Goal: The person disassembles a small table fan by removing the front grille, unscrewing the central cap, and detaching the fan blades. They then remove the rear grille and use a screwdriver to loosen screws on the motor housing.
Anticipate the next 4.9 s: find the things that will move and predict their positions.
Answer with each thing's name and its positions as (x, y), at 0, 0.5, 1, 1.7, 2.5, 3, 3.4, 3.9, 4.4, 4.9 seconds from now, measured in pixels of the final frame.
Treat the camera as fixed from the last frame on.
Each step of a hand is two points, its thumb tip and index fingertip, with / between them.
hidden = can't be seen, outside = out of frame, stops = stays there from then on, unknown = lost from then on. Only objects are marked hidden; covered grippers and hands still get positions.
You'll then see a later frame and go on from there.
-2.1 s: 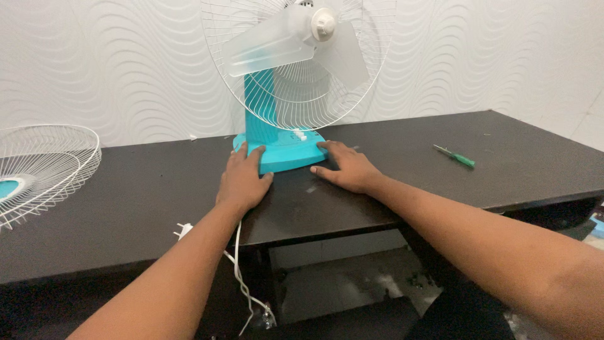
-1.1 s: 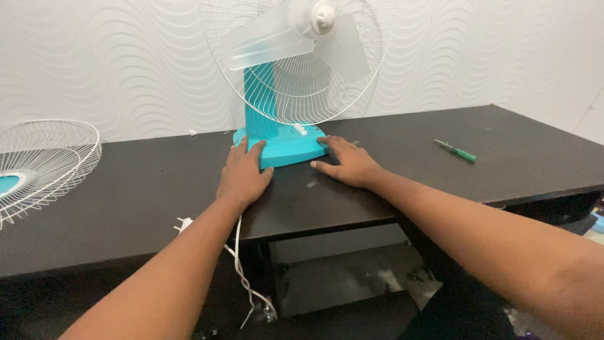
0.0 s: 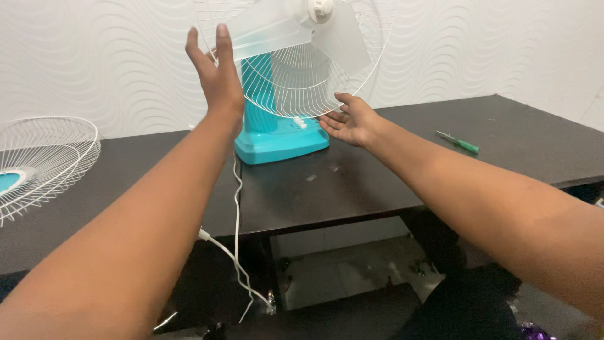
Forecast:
teal table fan with white rear grille: (266, 70) (269, 69) (269, 69) (271, 71) (288, 74) (294, 79) (273, 103) (285, 129) (295, 120) (307, 116)
translucent three-blade fan propeller: (307, 21) (307, 21) (307, 21) (307, 21) (307, 21) (307, 21) (307, 21) (307, 21) (307, 21) (267, 77)
left hand: (221, 32)/(192, 29) (251, 37)/(211, 25) (254, 36)/(212, 25) (264, 57)/(228, 42) (280, 49)/(248, 48) (267, 53)/(245, 62) (249, 78)/(232, 94) (275, 108)/(261, 132) (326, 68)/(322, 77) (284, 99)/(256, 48)
right hand: (339, 96)/(340, 108) (332, 109)/(328, 103) (335, 110)/(330, 102) (331, 104)/(326, 113) (367, 88)/(366, 88) (377, 35)/(367, 43) (341, 32)/(333, 45) (344, 50)/(337, 63) (349, 52)/(343, 65) (353, 57)/(348, 54)

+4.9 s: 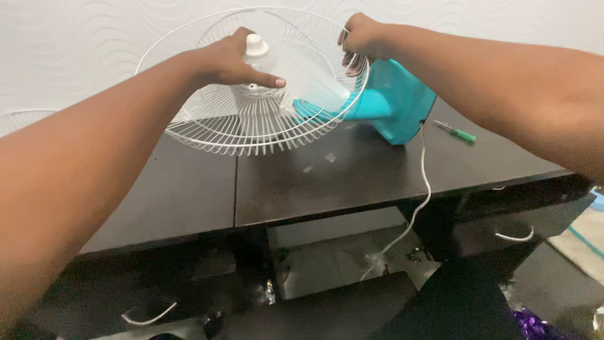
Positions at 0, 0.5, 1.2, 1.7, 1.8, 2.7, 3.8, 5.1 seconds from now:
white round blade cap: (255, 43) (255, 43) (260, 55) (261, 54) (261, 54) (256, 40) (251, 57) (248, 55)
translucent three-blade fan propeller: (262, 64) (266, 66) (266, 67) (266, 67) (266, 66) (260, 69) (253, 85) (245, 80)
left hand: (278, 88)/(251, 36) (282, 91)/(257, 40) (279, 91)/(275, 42) (278, 91)/(262, 42) (278, 92)/(263, 40) (264, 102)/(242, 66) (235, 115)/(242, 87) (235, 136)/(253, 96)

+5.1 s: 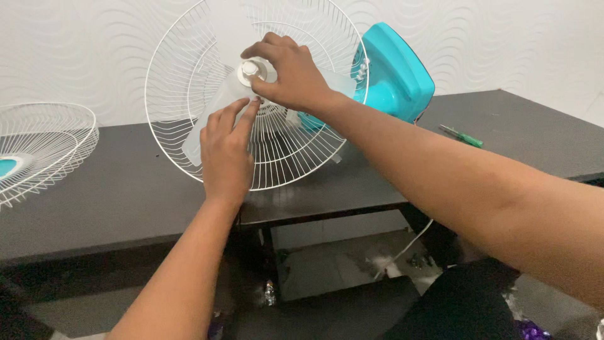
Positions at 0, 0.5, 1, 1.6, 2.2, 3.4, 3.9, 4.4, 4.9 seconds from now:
left hand: (237, 141)/(255, 100) (235, 143)/(255, 100) (231, 137)/(243, 105) (230, 135)/(244, 110) (230, 137)/(243, 110) (229, 142)/(245, 110) (230, 141)/(244, 111) (255, 117)/(248, 105) (275, 100)/(237, 54)
right hand: (251, 82)/(250, 59) (256, 83)/(248, 66) (253, 77)/(253, 60) (254, 77)/(259, 59) (251, 76)/(255, 60) (253, 77)/(245, 63) (259, 74)/(243, 66) (242, 76)/(268, 64) (249, 78)/(270, 72)

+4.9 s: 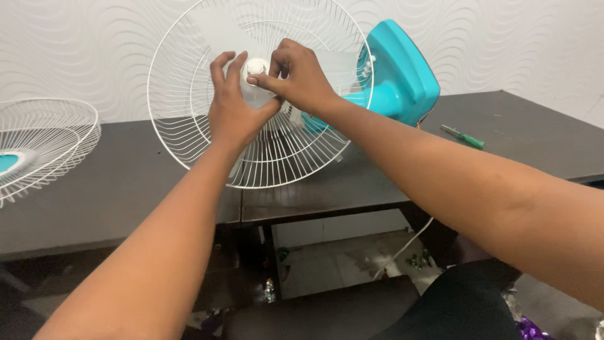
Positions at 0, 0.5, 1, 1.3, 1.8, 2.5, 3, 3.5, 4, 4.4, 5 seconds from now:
white round blade cap: (257, 68) (257, 74) (256, 73) (254, 76) (257, 75) (255, 72) (256, 69) (285, 48) (289, 61) (146, 77) (265, 64)
left hand: (280, 102)/(244, 57) (282, 105)/(245, 60) (283, 106)/(243, 60) (282, 106)/(244, 60) (272, 89)/(245, 61) (259, 82)/(244, 63) (260, 86)/(247, 60) (274, 86)/(252, 60) (302, 60)/(277, 50) (167, 81)/(141, 84) (277, 81)/(238, 42)
right hand: (255, 80)/(276, 75) (255, 80)/(274, 68) (252, 83)/(271, 68) (256, 72)/(267, 67) (284, 79)/(275, 76) (284, 86)/(270, 67) (252, 85)/(259, 57) (276, 63)/(294, 39) (298, 68)/(296, 64) (278, 115)/(270, 100) (269, 66)/(272, 52)

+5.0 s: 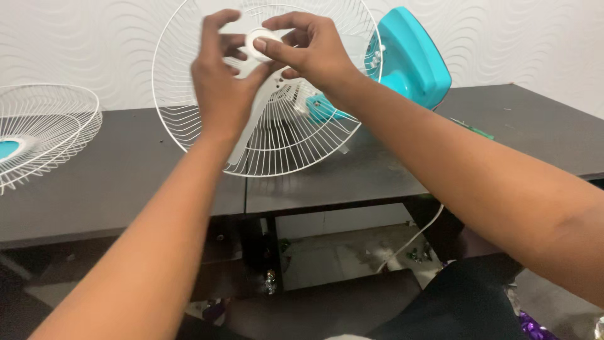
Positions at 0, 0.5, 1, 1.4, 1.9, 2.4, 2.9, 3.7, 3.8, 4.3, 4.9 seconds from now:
white round blade cap: (261, 43) (415, 8) (499, 93) (474, 102) stops
translucent three-blade fan propeller: (259, 68) (266, 62) (266, 63) (267, 63) (258, 61) (258, 63) (256, 59) (253, 62) (254, 62) (254, 53) outside
left hand: (274, 63)/(233, 19) (292, 84)/(277, 50) (283, 86)/(266, 56) (282, 87)/(267, 58) (269, 90)/(210, 36) (250, 49)/(238, 63) (248, 52)/(249, 61) (247, 54)/(239, 63) (246, 55)/(239, 63) (251, 91)/(254, 65) (258, 81)/(252, 51)
right hand: (265, 47)/(269, 31) (408, 16)/outside (495, 98)/(505, 90) (480, 104)/(485, 108) (483, 20)/(483, 31) (285, 61)/(282, 77) (261, 49)/(265, 64) (254, 50)/(258, 62) (253, 50)/(259, 62) (258, 42)/(258, 52) outside

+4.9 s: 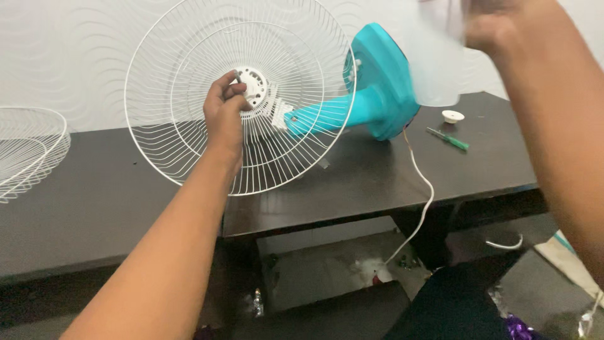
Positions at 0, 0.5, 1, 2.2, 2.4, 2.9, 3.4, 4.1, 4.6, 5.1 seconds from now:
teal table fan with white rear grille: (293, 120) (295, 123) (293, 121) (296, 121) (296, 123) (296, 123) (295, 125) (297, 128) (299, 130) (299, 134)
translucent three-blade fan propeller: (436, 24) (558, 127) (500, 115) (486, 123) stops
green-handled screwdriver: (449, 140) (449, 140) (449, 140) (299, 59) (267, 61) (245, 75) (245, 73) (263, 86) (266, 91) (275, 89)
left hand: (244, 103)/(237, 75) (248, 107)/(240, 79) (249, 106)/(239, 77) (179, 155)/(141, 129) (178, 153)/(141, 128) (166, 160)/(137, 127) (188, 135)/(160, 95) (247, 113)/(236, 110) (257, 104)/(240, 82) (266, 103)/(240, 85)
right hand: outside (570, 135)/(557, 118) (522, 134)/(521, 120) (305, 60)/(312, 66) (254, 86)/(261, 69) (244, 107)/(245, 78) (255, 104)/(240, 79) (259, 95)/(254, 85) (261, 94)/(254, 85) (266, 90)/(263, 84)

